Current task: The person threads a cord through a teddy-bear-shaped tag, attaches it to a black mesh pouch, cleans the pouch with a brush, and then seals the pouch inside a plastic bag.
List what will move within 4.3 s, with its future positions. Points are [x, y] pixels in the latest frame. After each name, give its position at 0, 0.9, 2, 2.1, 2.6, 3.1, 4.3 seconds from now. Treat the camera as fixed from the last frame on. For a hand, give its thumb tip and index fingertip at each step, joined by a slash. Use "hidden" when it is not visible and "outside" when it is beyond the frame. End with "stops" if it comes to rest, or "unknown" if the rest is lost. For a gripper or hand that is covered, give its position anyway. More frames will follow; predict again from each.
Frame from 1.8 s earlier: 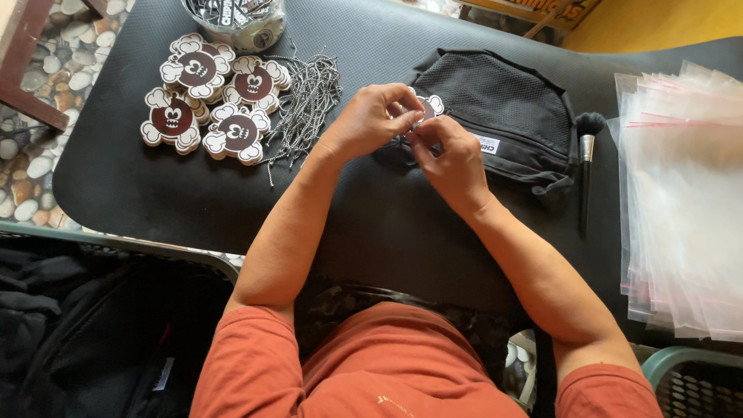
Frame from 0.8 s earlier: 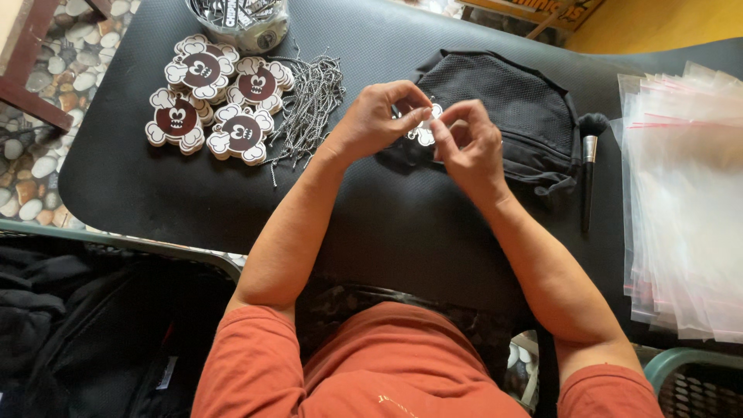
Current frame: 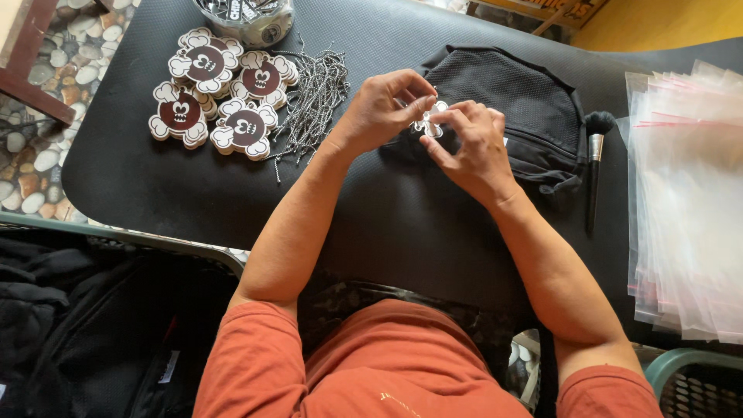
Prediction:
thin black and white cord: [432, 104] [444, 106] [450, 112] [451, 108] [447, 109] [442, 108] [450, 106]
left hand: [436, 103]/[433, 103] [444, 114]/[444, 107] [446, 115]/[446, 108] [446, 112]/[447, 106] [445, 106]/[447, 98] [449, 109]/[447, 102] [448, 112]/[447, 107]
right hand: [424, 140]/[431, 119] [450, 112]/[445, 91] [457, 111]/[452, 97] [454, 108]/[455, 90] [451, 106]/[456, 90] [445, 107]/[445, 96] [452, 103]/[458, 82]

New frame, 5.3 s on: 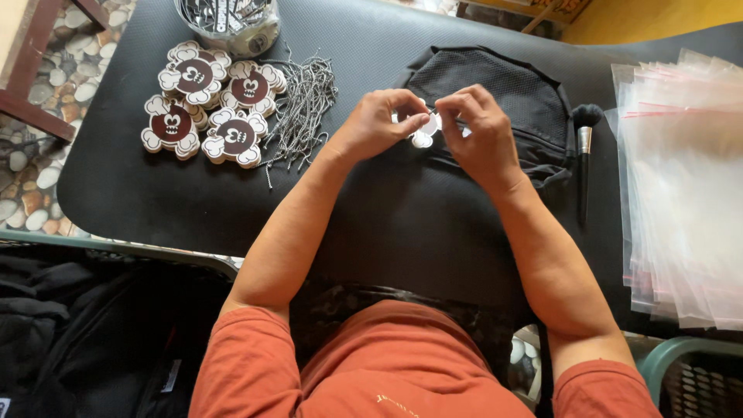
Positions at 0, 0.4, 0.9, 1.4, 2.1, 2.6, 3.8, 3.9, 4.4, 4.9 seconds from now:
brown and white bear-shaped tag: [423, 127] [422, 122] [429, 116] [421, 113] [418, 113] [413, 113] [417, 114] [418, 115] [423, 120] [418, 114]
thin black and white cord: [432, 111] [431, 114] [436, 106] [427, 106] [426, 120] [420, 121] [416, 123] [417, 121] [430, 117] [421, 110]
left hand: [427, 120]/[428, 113] [423, 117]/[422, 113] [426, 120]/[424, 111] [422, 117]/[421, 116] [423, 119]/[416, 110] [420, 120]/[413, 113] [416, 123]/[411, 120] stops
right hand: [441, 109]/[435, 105] [440, 124]/[434, 111] [453, 118]/[446, 108] [440, 122]/[431, 110] [424, 126]/[411, 108] [420, 129]/[412, 111] [414, 127]/[417, 123] [417, 126]/[420, 124] [442, 113]/[441, 115] [422, 121]/[425, 119]

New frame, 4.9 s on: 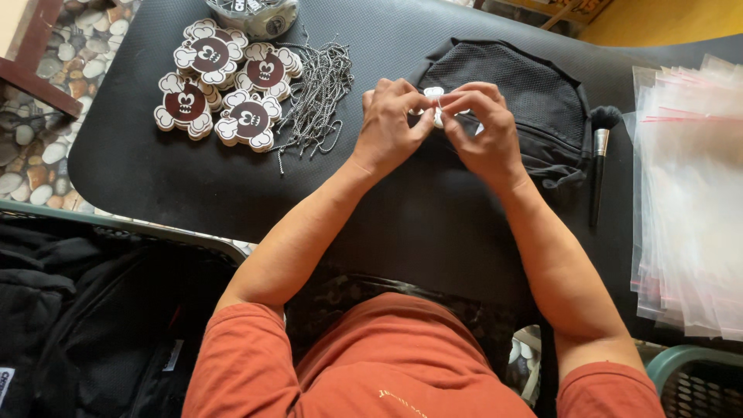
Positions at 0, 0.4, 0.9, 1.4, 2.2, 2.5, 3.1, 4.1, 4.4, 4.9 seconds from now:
thin black and white cord: [439, 103] [432, 121] [430, 119] [429, 120] [430, 118] [431, 117] [432, 117] [430, 104] stops
right hand: [439, 115]/[442, 113] [436, 125]/[441, 126] [432, 129]/[440, 130] [430, 127]/[438, 126] [433, 128]/[438, 126] [432, 126]/[437, 124] [437, 120]/[443, 119] [434, 116]/[434, 112] [433, 114]/[433, 110] [434, 110]/[436, 108]

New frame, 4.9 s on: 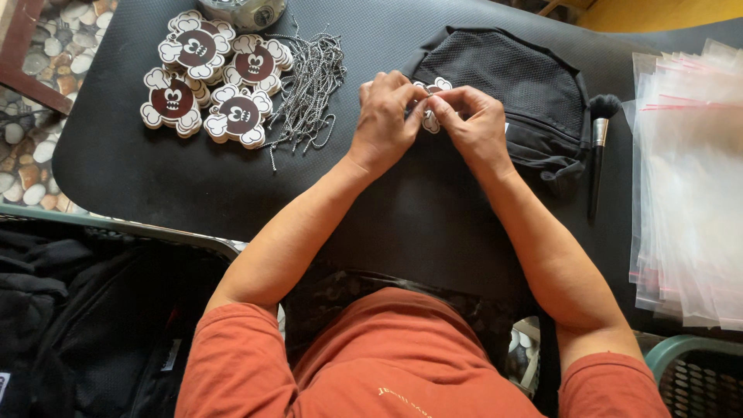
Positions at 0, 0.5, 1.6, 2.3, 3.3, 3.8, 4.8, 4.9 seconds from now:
brown and white bear-shaped tag: [433, 101] [434, 101] [431, 102] [431, 106] [435, 110] [434, 110] [434, 120] [433, 120]
right hand: [430, 101]/[432, 99] [441, 94]/[441, 99] [439, 96]/[439, 95] [432, 102]/[434, 105] [433, 105]/[441, 106] [440, 104]/[441, 101] [444, 100]/[448, 103] [445, 100]/[449, 103]

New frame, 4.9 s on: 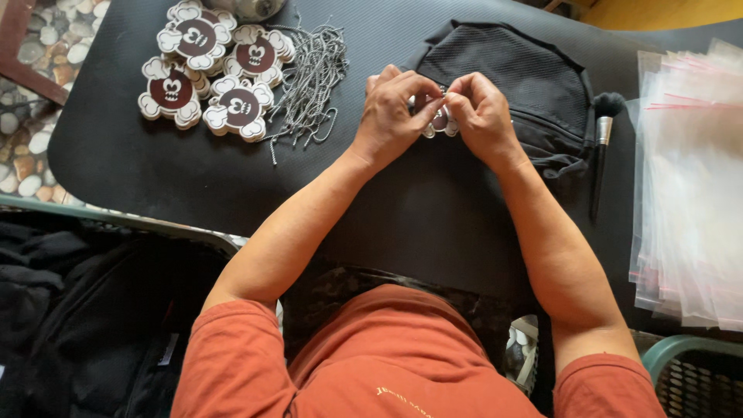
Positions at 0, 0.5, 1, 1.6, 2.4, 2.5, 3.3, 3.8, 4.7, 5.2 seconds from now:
brown and white bear-shaped tag: [437, 115] [439, 116] [433, 118] [435, 119] [433, 87] [433, 87] [433, 87] [435, 100] stops
thin black and white cord: [443, 94] [446, 94] [447, 92] [445, 92] [417, 115] [417, 115] [417, 115] [417, 115] [417, 115] hidden
black mesh pouch: [504, 94] [504, 94] [504, 94] [504, 94] [504, 94] [504, 94] [504, 94] [501, 114] [489, 106] [493, 104]
black brush with silver band: [602, 145] [602, 145] [602, 145] [602, 145] hidden hidden [614, 152] [664, 162] [574, 64] [581, 83]
left hand: [448, 103]/[439, 102] [442, 103]/[438, 100] [447, 97]/[443, 97] [445, 98]/[441, 99] [411, 79]/[411, 66] [410, 81]/[405, 64] [406, 139]/[392, 114] [438, 120]/[428, 97] [411, 74]/[412, 70] [426, 78]/[415, 66]
right hand: [449, 95]/[453, 98] [452, 94]/[454, 97] [452, 94]/[453, 100] [450, 94]/[451, 98] [489, 74]/[520, 41] [492, 78]/[512, 52] [599, 173]/[621, 156] [644, 171]/[654, 166] [564, 78]/[568, 65] [580, 105]/[582, 95]

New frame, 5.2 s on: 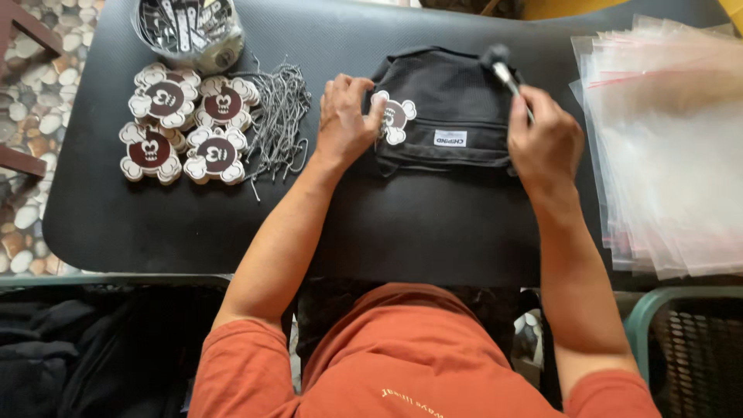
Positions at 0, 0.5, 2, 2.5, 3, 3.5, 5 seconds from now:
brown and white bear-shaped tag: [391, 116] [387, 111] [405, 122] [405, 122] [405, 122] [423, 123] hidden
black mesh pouch: [447, 111] [454, 108] [454, 109] [456, 109] [457, 109] [489, 108] [435, 109]
black brush with silver band: [512, 86] [536, 138] [529, 165] [525, 176] [554, 94] [664, 60] [498, 47]
left hand: [383, 98]/[371, 89] [398, 118]/[388, 92] [417, 150]/[405, 126] [417, 163]/[410, 126] [421, 173]/[416, 127] [437, 165]/[436, 133] [401, 124]/[402, 118]
right hand: [521, 101]/[521, 92] [550, 161]/[551, 149] [568, 189]/[555, 183] [560, 201]/[548, 191] [552, 135]/[568, 151] [585, 112]/[602, 131] [504, 57]/[506, 45]

